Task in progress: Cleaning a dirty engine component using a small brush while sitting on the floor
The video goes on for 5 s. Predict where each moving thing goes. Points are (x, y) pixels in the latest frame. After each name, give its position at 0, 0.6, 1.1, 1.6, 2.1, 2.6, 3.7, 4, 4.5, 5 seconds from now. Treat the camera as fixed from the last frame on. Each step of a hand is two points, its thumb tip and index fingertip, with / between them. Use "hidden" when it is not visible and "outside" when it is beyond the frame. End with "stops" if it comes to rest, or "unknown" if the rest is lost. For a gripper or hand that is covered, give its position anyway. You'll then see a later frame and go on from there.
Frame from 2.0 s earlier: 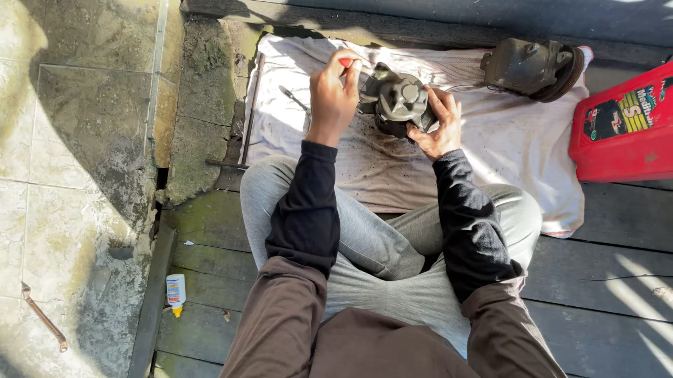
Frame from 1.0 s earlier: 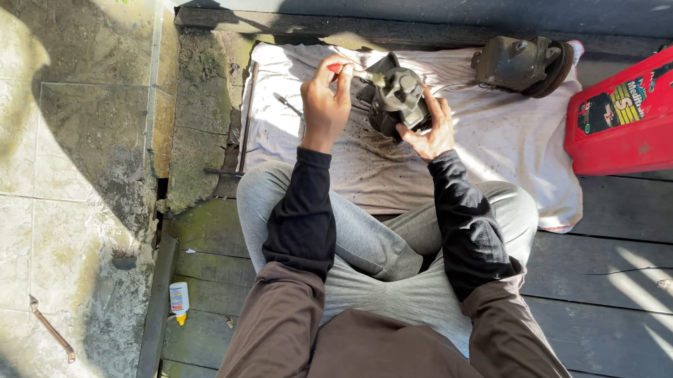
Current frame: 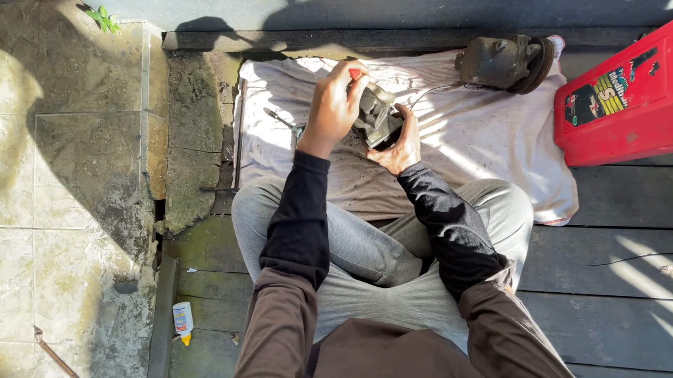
small red-handled brush: (361, 79) (350, 76) (326, 71) (322, 74) (319, 68) (316, 73) (340, 85) (342, 85) (368, 96) (373, 77)
left hand: (366, 78)/(366, 72) (354, 74)/(353, 71) (326, 70)/(325, 63) (318, 70)/(319, 66) (313, 67)/(311, 61) (311, 70)/(312, 69) (335, 82)/(333, 77) (338, 83)/(337, 78) (368, 90)/(366, 89) (376, 76)/(375, 70)
right hand: (364, 147)/(399, 103) (370, 148)/(399, 104) (375, 150)/(395, 106) (382, 147)/(399, 101) (392, 143)/(407, 97) (391, 141)/(407, 96) (360, 151)/(391, 117) (367, 144)/(401, 93) (358, 140)/(413, 92) (358, 144)/(420, 94)

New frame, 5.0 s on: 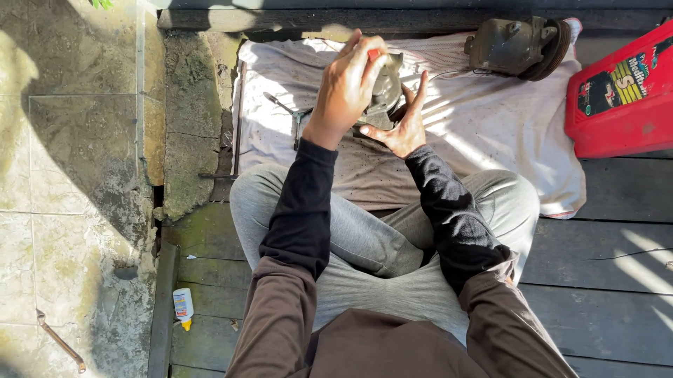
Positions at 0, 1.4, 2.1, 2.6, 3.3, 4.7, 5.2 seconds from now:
small red-handled brush: (380, 57) (394, 65) (351, 66) (358, 82) (355, 76) (347, 66) (370, 77)
left hand: (383, 56)/(382, 49) (399, 73)/(400, 58) (347, 60)/(348, 55) (348, 75)/(350, 70) (347, 70)/(350, 66) (340, 63)/(341, 56) (364, 71)/(365, 66)
right hand: (363, 129)/(429, 76) (367, 126)/(436, 76) (373, 134)/(405, 72) (394, 119)/(424, 69) (393, 121)/(423, 70) (392, 123)/(417, 69) (388, 125)/(416, 70)

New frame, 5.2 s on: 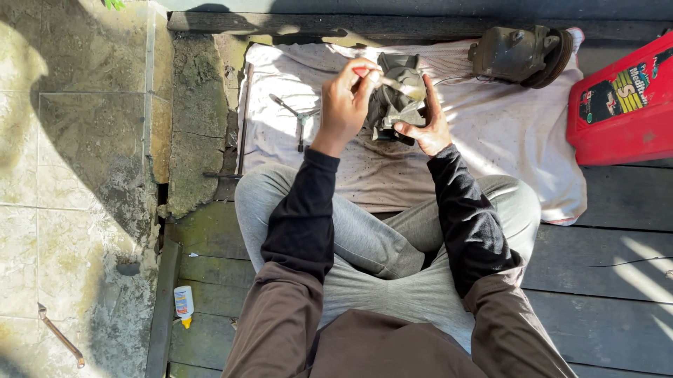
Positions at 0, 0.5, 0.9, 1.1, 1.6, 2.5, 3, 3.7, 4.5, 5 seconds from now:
small red-handled brush: (381, 80) (363, 64) (366, 52) (372, 53) (366, 66) (369, 86) (365, 89) (366, 85) (372, 113) (368, 110)
gray metal engine component with mounting lugs: (397, 98) (394, 99) (397, 99) (397, 98) (399, 99) (403, 98) (403, 101) (411, 106) (414, 105) (411, 116)
left hand: (375, 74)/(376, 69) (362, 61)/(361, 53) (372, 50)/(373, 45) (374, 55)/(374, 42) (359, 56)/(358, 56) (357, 76)/(358, 75) (355, 79)/(358, 81) (362, 82)/(362, 76) (365, 97)/(366, 100) (360, 95)/(364, 96)
right hand: (395, 129)/(424, 75) (390, 136)/(418, 77) (393, 132)/(422, 77) (392, 132)/(421, 76) (398, 128)/(427, 76) (406, 126)/(433, 75) (416, 132)/(431, 73) (403, 137)/(442, 82) (410, 120)/(452, 86) (427, 113)/(447, 99)

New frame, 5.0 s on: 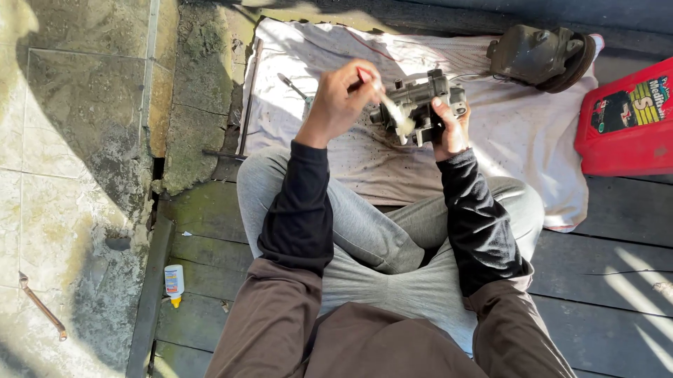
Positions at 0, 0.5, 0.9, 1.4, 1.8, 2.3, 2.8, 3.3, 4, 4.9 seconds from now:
small red-handled brush: (383, 98) (373, 74) (388, 83) (390, 64) (387, 85) (381, 95) (373, 73) (364, 68) (348, 69) (376, 79)
gray metal engine component with mounting lugs: (421, 107) (423, 105) (424, 100) (422, 92) (425, 89) (426, 85) (424, 86) (414, 87) (394, 83) (419, 89)
left hand: (376, 82)/(380, 83) (368, 65)/(368, 66) (379, 74)/(380, 69) (384, 62)/(385, 55) (380, 74)/(381, 77) (371, 78)/(372, 79) (364, 66)/(364, 62) (359, 61)/(358, 56) (346, 63)/(348, 62) (373, 72)/(375, 70)
right hand: (438, 105)/(459, 92) (462, 82)/(442, 85) (451, 79)/(442, 83) (454, 77)/(458, 73) (455, 74)/(453, 73) (434, 93)/(454, 64) (439, 91)/(461, 73) (436, 94)/(448, 77) (398, 114)/(426, 69) (440, 110)/(440, 85)

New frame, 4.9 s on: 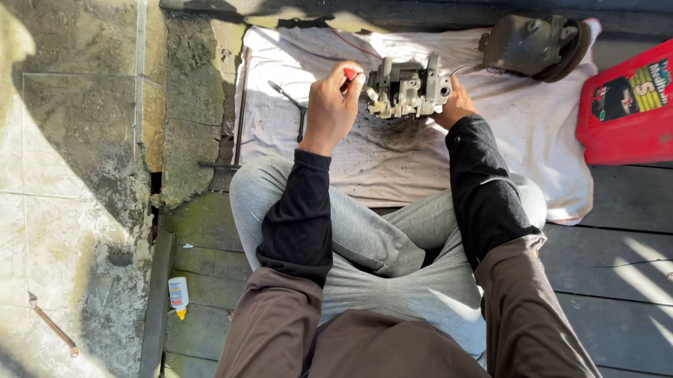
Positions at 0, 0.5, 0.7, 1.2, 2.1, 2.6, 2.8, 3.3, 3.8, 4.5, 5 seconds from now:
small red-handled brush: (363, 84) (361, 86) (364, 88) (351, 72) (363, 80) (363, 81) (365, 83) (366, 82) (362, 76) (387, 84) (396, 85)
gray metal engine component with mounting lugs: (407, 88) (407, 88) (407, 88) (409, 98) (410, 94) (410, 94) (410, 94) (414, 94) (411, 92) (415, 95) (422, 96)
left hand: (360, 77)/(361, 75) (357, 79)/(359, 78) (361, 81)/(361, 78) (344, 70)/(344, 61) (351, 74)/(351, 67) (352, 77)/(351, 68) (353, 78)/(351, 69) (354, 77)/(352, 70) (349, 73)/(350, 62) (386, 82)/(388, 75) (399, 86)/(401, 78)
right hand: (433, 108)/(431, 84) (442, 107)/(446, 91) (458, 103)/(453, 93) (440, 127)/(446, 72) (452, 108)/(461, 77) (468, 70)/(474, 64) (464, 69)/(471, 57) (467, 109)/(454, 58) (439, 119)/(444, 69) (415, 114)/(459, 74) (411, 108)/(458, 65)

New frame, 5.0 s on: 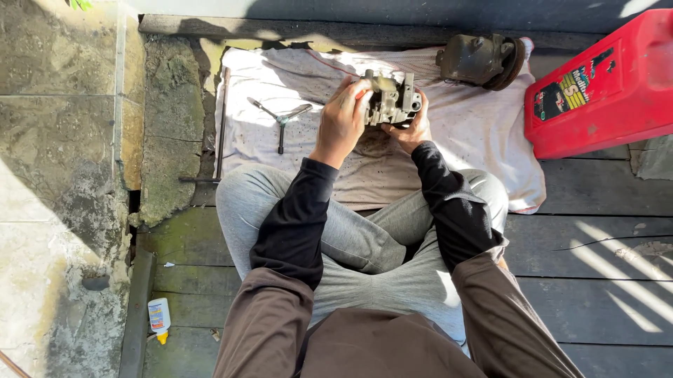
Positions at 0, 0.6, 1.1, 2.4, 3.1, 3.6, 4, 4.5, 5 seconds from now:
small red-handled brush: (366, 90) (363, 86) (375, 86) (320, 79) (331, 88) (317, 81) (324, 91) (320, 88) (319, 78)
gray metal engine component with mounting lugs: (389, 100) (385, 103) (390, 100) (374, 95) (378, 88) (372, 86) (372, 91) (369, 82) (368, 84)
left hand: (369, 91)/(370, 85) (355, 90)/(357, 81) (382, 90)/(382, 81) (315, 77)/(320, 76) (330, 89)/(328, 85) (312, 85)/(314, 77) (317, 88)/(317, 88) (313, 77)/(311, 80) (316, 78)/(318, 76)

